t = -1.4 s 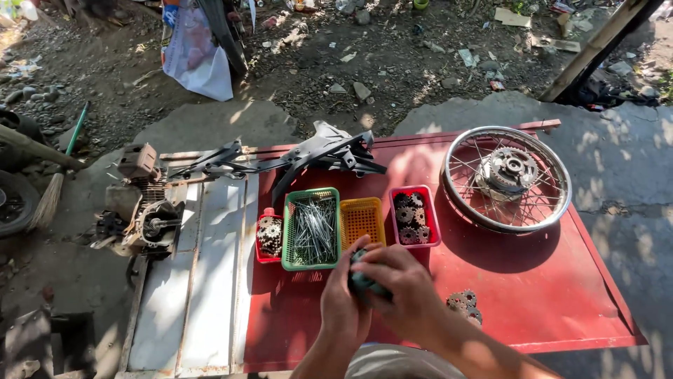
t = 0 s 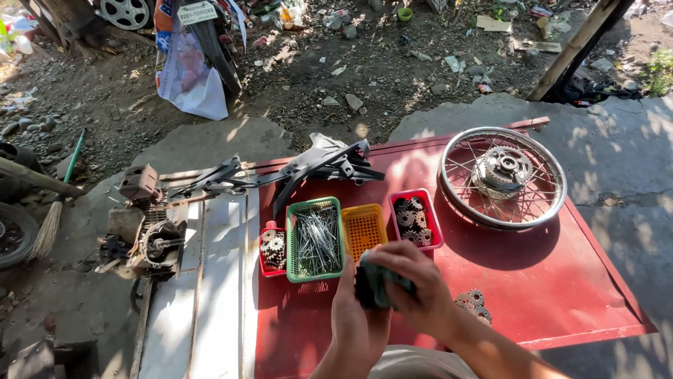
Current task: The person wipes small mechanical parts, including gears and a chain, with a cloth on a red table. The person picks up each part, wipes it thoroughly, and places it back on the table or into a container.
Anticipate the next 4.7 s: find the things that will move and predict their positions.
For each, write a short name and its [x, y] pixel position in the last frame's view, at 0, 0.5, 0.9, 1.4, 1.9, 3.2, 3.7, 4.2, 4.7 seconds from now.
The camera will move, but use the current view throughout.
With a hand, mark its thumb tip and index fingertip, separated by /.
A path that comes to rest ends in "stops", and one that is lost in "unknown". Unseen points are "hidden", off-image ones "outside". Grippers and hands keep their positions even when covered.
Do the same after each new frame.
teal cloth: [379, 280] [379, 274] [378, 280] [395, 284] [404, 284] [419, 286] [395, 279] [402, 275] [398, 286]
small black sprocket gear: [362, 286] [359, 279] [358, 280] [366, 278] [376, 275] [363, 266] [361, 270] stops
left hand: [346, 262]/[376, 257] [348, 252]/[379, 237] [336, 254]/[377, 236] [355, 261]/[391, 247] [369, 264]/[395, 248] [344, 253]/[372, 252] [365, 262]/[359, 262] [348, 251]/[367, 247] [346, 255]/[357, 251]
right hand: [390, 284]/[369, 261] [373, 283]/[366, 254] [367, 291]/[362, 267] [381, 297]/[368, 274] [403, 276]/[387, 261] [420, 273]/[402, 264] [385, 280]/[370, 263] [400, 262]/[386, 257] [395, 280]/[382, 263]

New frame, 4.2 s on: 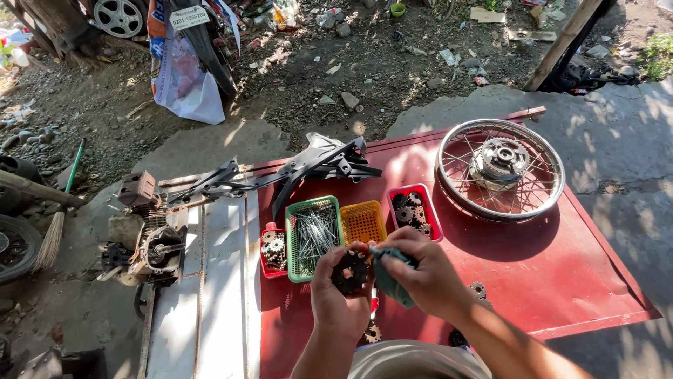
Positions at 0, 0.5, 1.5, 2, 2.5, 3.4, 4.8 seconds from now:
teal cloth: [391, 273] [387, 284] [386, 289] [387, 299] [388, 296] [390, 311] [395, 321]
left hand: [337, 252]/[356, 247] [335, 256]/[345, 251] [335, 253]/[353, 246] [330, 249]/[351, 241] [324, 256]/[343, 242] [335, 266]/[328, 260] [348, 277]/[338, 267]
right hand: [388, 261]/[375, 256] [383, 279]/[370, 263] [377, 295]/[367, 266] [383, 284]/[369, 282] [383, 267]/[368, 271] [379, 285]/[365, 286] [384, 295]/[374, 303]

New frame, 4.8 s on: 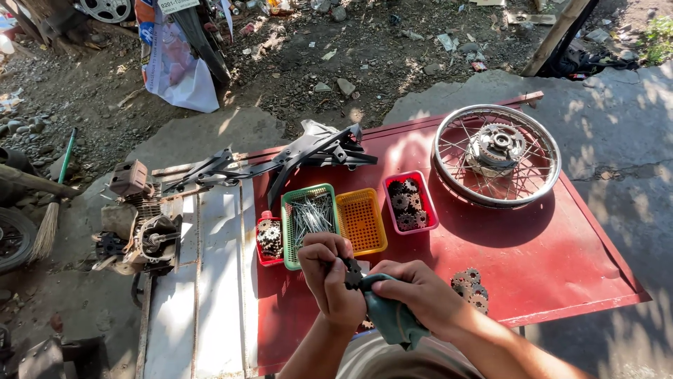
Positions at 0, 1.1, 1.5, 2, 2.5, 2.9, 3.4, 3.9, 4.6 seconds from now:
teal cloth: [390, 312] [389, 285] [389, 278] [390, 274] [381, 279] [373, 282] [380, 280] [379, 280] [404, 262]
left hand: [342, 268]/[332, 258] [351, 248]/[352, 241] [352, 252]/[353, 245] [353, 253]/[355, 247] [351, 249]/[362, 247] [329, 244]/[362, 241] [348, 270]/[363, 230] [363, 294]/[347, 225] [364, 259]/[362, 246]
right hand: [379, 286]/[370, 293] [380, 297]/[366, 280] [386, 290]/[373, 272] [390, 288]/[376, 271] [384, 287]/[368, 274] [379, 295]/[359, 275] [382, 292]/[365, 273] [387, 291]/[367, 275] [412, 241]/[405, 238]

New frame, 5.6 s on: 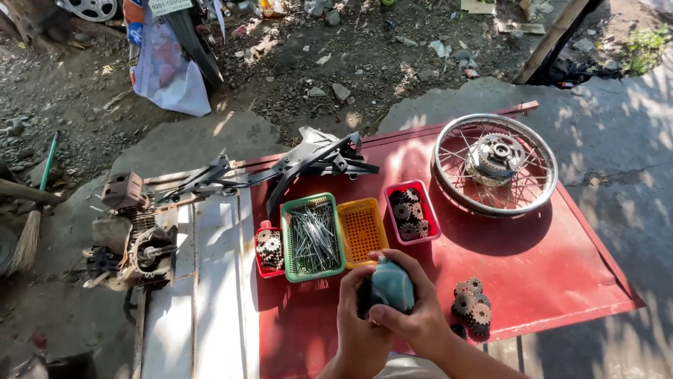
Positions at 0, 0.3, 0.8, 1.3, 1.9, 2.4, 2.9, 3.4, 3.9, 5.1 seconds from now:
teal cloth: [391, 285] [397, 277] [374, 270] [386, 277] [394, 277] [386, 283] [392, 286] [388, 303] [416, 251] [392, 305]
small black sprocket gear: [365, 297] [369, 299] [359, 277] [367, 266] [372, 285] [363, 282] [366, 282] [364, 282] [374, 287] [376, 276]
left hand: [401, 310]/[374, 271] [397, 316]/[371, 255] [342, 259]/[371, 244] [350, 251]/[371, 229] [345, 258]/[380, 236] [331, 264]/[370, 236] [323, 263]/[372, 234] [334, 265]/[371, 243] [348, 261]/[370, 246] [336, 271]/[378, 247]
right hand: [376, 314]/[383, 254] [378, 295]/[382, 257] [372, 282]/[372, 241] [385, 299]/[371, 263] [391, 302]/[376, 271] [391, 311]/[375, 280] [396, 310]/[381, 284] [393, 331]/[378, 306] [407, 264]/[406, 246] [392, 325]/[379, 297]

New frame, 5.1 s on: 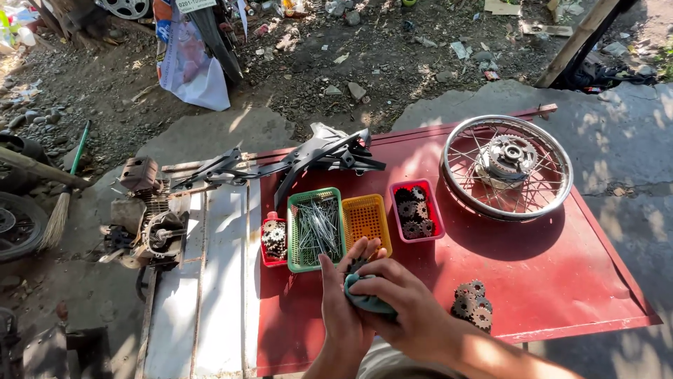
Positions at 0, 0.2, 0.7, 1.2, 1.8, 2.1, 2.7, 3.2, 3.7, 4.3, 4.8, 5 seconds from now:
teal cloth: [367, 296] [374, 278] [372, 305] [403, 281] [409, 273] [406, 274] [397, 283] [396, 279] [399, 270] [386, 284] [389, 273] [404, 265]
small black sprocket gear: [359, 270] [357, 285] [358, 278] [388, 307] [386, 298] [385, 294] [376, 300] [377, 296] [381, 297] [372, 297] stops
left hand: [319, 261]/[365, 242] [321, 261]/[367, 243] [327, 258]/[367, 246] [411, 310]/[406, 312] [390, 288]/[402, 260] [382, 301]/[371, 253] [368, 309]/[359, 252] [383, 300]/[364, 251] [391, 299]/[370, 256] [382, 299]/[359, 259] [405, 311]/[382, 258] [387, 306]/[393, 270]
right hand: [366, 316]/[354, 287] [368, 297]/[361, 268] [370, 327]/[354, 301] [397, 297]/[384, 275] [398, 291]/[394, 266] [398, 292]/[390, 267] [390, 300]/[384, 276] [386, 297]/[380, 269] [390, 285]/[384, 260] [385, 309]/[371, 275] [385, 290]/[378, 264] [399, 280]/[393, 250]

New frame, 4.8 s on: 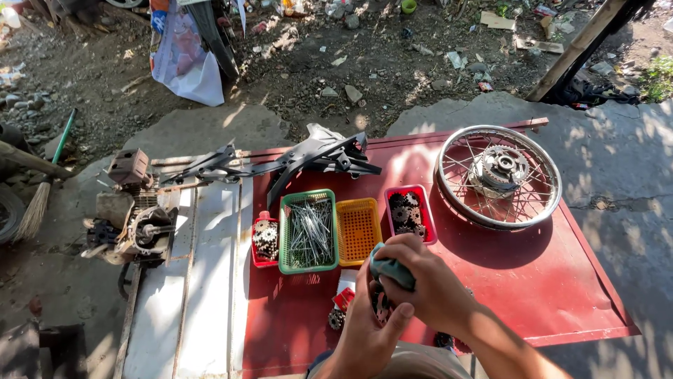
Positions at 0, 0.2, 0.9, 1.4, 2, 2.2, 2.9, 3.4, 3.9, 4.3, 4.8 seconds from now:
teal cloth: [390, 268] [407, 261] [387, 284] [401, 256] [390, 272] [387, 276] [399, 257] [382, 274] [385, 262] [385, 274] [374, 274]
small black sprocket gear: [380, 298] [375, 294] [380, 310] [377, 288] [373, 299] [375, 299] [380, 283] [371, 296] [374, 288] [370, 297] [366, 293]
left hand: [408, 307]/[384, 253] [387, 302]/[394, 266] [391, 303]/[393, 285] [388, 279]/[392, 261] [386, 293]/[389, 282] [386, 296]/[389, 286] [388, 284]/[392, 273] [380, 292]/[371, 292] [381, 281]/[373, 295] [379, 287]/[374, 283] [371, 287]/[368, 294]
right hand: [385, 286]/[379, 259] [401, 276]/[396, 246] [383, 300]/[371, 271] [392, 269]/[391, 242] [385, 290]/[372, 260] [380, 292]/[372, 267] [394, 273]/[390, 248] [378, 291]/[368, 260] [383, 279]/[373, 253] [379, 289]/[374, 258] [370, 288]/[363, 261]

